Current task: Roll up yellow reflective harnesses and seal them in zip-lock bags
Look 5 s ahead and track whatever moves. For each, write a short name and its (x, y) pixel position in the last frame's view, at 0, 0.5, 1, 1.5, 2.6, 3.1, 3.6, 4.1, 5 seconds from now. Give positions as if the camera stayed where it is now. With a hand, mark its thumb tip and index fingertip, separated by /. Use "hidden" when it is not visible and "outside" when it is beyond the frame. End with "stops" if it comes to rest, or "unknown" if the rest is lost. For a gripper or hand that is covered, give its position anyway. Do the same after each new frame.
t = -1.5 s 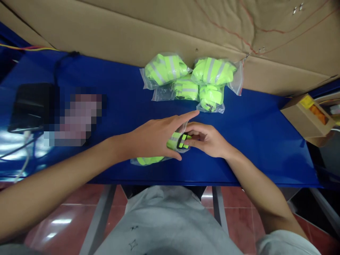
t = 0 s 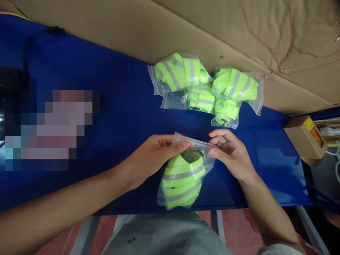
zip-lock bag with yellow reflective harness: (183, 175) (182, 169) (182, 166) (176, 173) (178, 163) (177, 166) (176, 177) (176, 184) (176, 190)
left hand: (194, 139)/(197, 148) (184, 127)/(191, 137) (195, 147)/(190, 133) (196, 150)/(192, 133) (195, 146)/(189, 122) (198, 150)/(192, 128) (201, 161)/(195, 135) (203, 168)/(200, 140) (202, 167)/(202, 147)
right hand: (207, 152)/(208, 142) (210, 149)/(219, 154) (214, 146)/(216, 152) (212, 161)/(208, 156) (211, 152)/(216, 155) (207, 151)/(212, 157) (202, 156)/(206, 159) (200, 159)/(203, 162) (196, 159)/(197, 159)

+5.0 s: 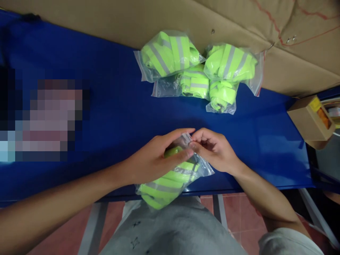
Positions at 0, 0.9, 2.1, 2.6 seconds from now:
zip-lock bag with yellow reflective harness: (170, 176) (168, 176) (165, 151) (163, 138)
left hand: (195, 152)/(196, 134) (189, 142)/(186, 143) (163, 104)/(165, 116) (152, 91)/(153, 105)
right hand: (189, 145)/(191, 146) (187, 147)/(189, 146) (198, 135)/(207, 144) (200, 138)/(197, 135)

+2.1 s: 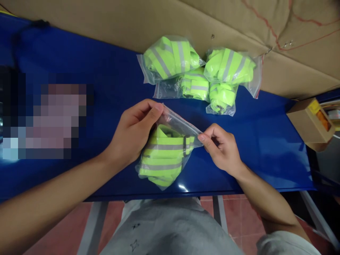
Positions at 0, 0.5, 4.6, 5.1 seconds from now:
zip-lock bag with yellow reflective harness: (165, 150) (164, 137) (271, 94) (271, 94)
left hand: (164, 105)/(166, 116) (154, 92)/(155, 106) (173, 119)/(175, 119) (198, 134)/(200, 133)
right hand: (198, 136)/(207, 144) (200, 138)/(197, 135) unknown

